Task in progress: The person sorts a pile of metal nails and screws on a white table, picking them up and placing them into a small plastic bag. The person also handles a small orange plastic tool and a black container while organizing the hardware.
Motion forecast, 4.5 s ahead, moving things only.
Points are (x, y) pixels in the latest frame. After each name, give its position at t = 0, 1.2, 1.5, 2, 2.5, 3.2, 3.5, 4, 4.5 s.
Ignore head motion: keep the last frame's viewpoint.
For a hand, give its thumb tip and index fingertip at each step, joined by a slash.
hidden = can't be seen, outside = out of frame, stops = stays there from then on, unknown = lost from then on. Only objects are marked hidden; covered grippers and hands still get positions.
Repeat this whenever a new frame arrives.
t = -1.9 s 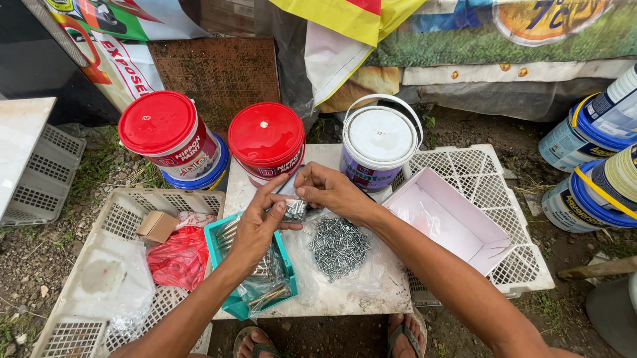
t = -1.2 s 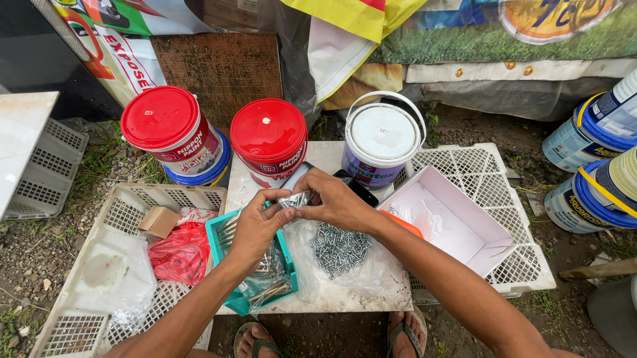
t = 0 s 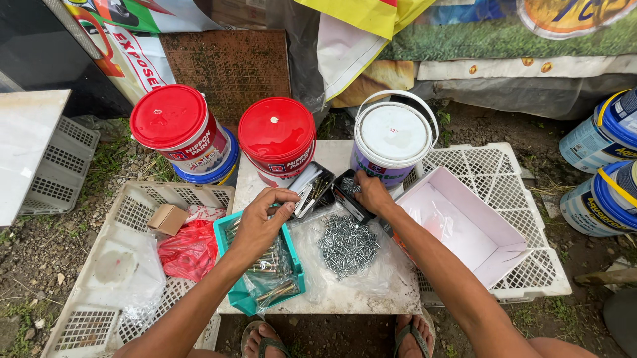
left hand: (292, 203)/(297, 198) (270, 205)/(274, 194) (290, 226)/(290, 201) (289, 230)/(292, 208) (289, 229)/(294, 210) (290, 230)/(289, 202) (289, 227)/(286, 205) (285, 214)/(283, 194) (280, 177)/(279, 174)
right hand: (356, 195)/(358, 183) (310, 176)/(306, 179) (310, 179)/(304, 180) (305, 186)/(303, 188) (304, 186)/(301, 178) (306, 184)/(307, 186) (303, 188)/(304, 189) (295, 185)/(301, 185) (290, 192)/(292, 177)

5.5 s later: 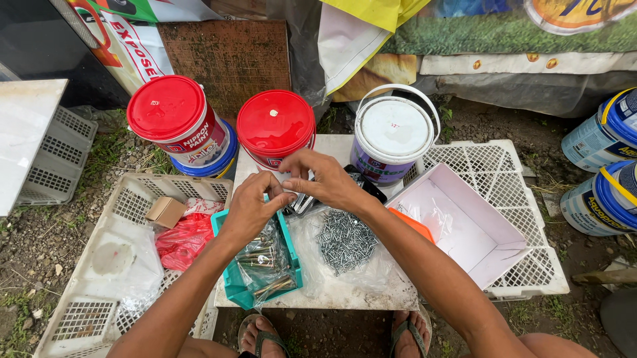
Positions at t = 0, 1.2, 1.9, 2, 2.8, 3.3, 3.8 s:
small clear zip bag: (283, 186) (286, 181) (272, 179) (271, 180) (280, 188) (280, 188) (294, 200)
left hand: (294, 196)/(276, 198) (280, 184)/(280, 182) (264, 174)/(265, 190) (264, 179)/(267, 191) (276, 186)/(283, 196) (275, 187)/(282, 197) (289, 197)/(295, 204)
right hand: (282, 186)/(281, 168) (291, 175)/(295, 175) (313, 165)/(317, 173) (328, 201)/(329, 198) (343, 224)/(337, 225) (333, 170)/(332, 156) (307, 194)/(300, 167)

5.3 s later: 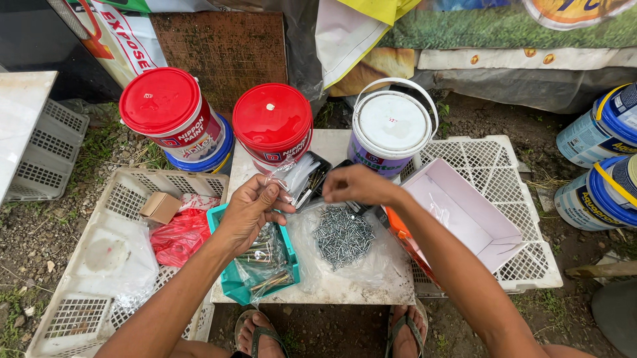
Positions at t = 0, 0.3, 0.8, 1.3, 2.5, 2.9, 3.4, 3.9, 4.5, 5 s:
small clear zip bag: (284, 184) (286, 185) (295, 193) (295, 195) (273, 196) (285, 198) (284, 201) (279, 202) (279, 202) (289, 203)
left hand: (276, 184)/(283, 187) (279, 186)/(285, 188) (291, 197)/(296, 200) (288, 192)/(294, 192) (270, 182)/(284, 184) (277, 186)/(294, 191) (278, 189)/(295, 193) (275, 186)/(291, 190) (273, 186)/(292, 189) (279, 190)/(299, 194)
right hand: (325, 199)/(326, 197) (322, 178)/(323, 170) (302, 188)/(304, 184) (302, 206)/(298, 199) (332, 207)/(327, 200) (317, 171)/(322, 144) (325, 164)/(324, 158) (337, 232)/(333, 226) (331, 206)/(331, 204) (309, 183)/(312, 180)

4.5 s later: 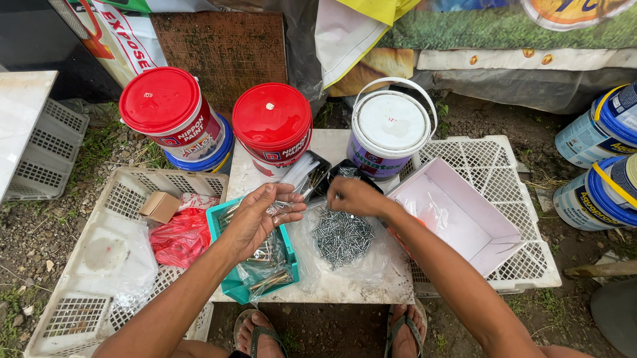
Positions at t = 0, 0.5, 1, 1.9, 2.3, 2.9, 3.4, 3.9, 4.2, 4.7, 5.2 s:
small clear zip bag: (279, 201) (288, 202) (285, 202) (280, 202) (279, 201) (290, 212) (286, 206) (287, 206) (287, 205) (287, 208) (289, 210)
left hand: (272, 185)/(292, 188) (278, 189)/(298, 193) (274, 187)/(296, 189) (269, 184)/(287, 187) (267, 185)/(287, 185) (282, 194)/(302, 197) stops
right hand: (331, 205)/(331, 203) (309, 182)/(312, 178) (334, 203)/(331, 198) (337, 220)/(337, 220) (330, 190)/(332, 188) (313, 191)/(306, 192) (340, 224)/(335, 219) (341, 231)/(335, 228) (337, 225)/(335, 222) (333, 180)/(336, 176) (324, 170)/(319, 167)

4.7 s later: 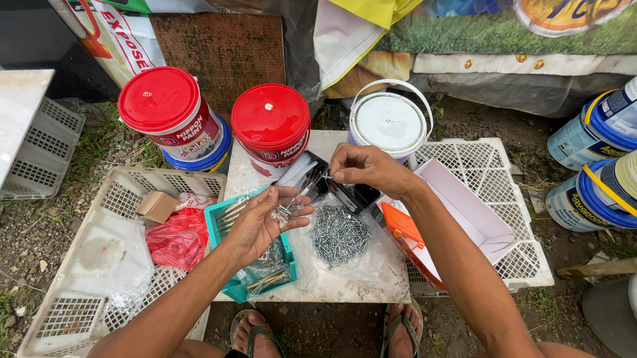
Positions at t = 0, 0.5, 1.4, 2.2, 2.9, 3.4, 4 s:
right hand: (331, 179)/(334, 175) (322, 170)/(318, 166) (331, 211)/(327, 213) (329, 211)/(334, 207) (311, 179)/(312, 169) (318, 168)/(318, 164) (335, 209)/(333, 212)

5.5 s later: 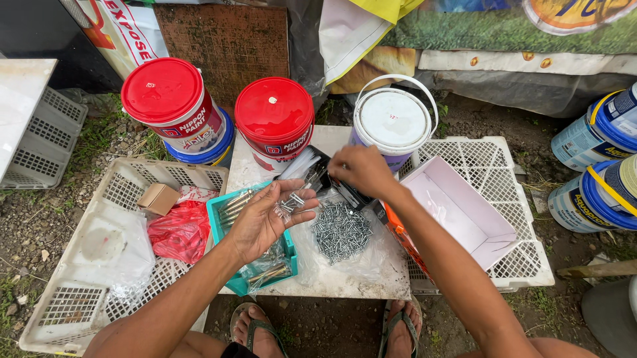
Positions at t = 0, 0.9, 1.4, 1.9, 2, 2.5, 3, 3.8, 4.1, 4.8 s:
right hand: (327, 172)/(333, 169) (335, 215)/(330, 215) (330, 184)/(330, 172) (311, 178)/(313, 168) (305, 170)/(308, 175) (333, 201)/(330, 201) (332, 223)/(331, 218) (336, 150)/(333, 147) (312, 176)/(308, 157) (300, 207)/(296, 192)

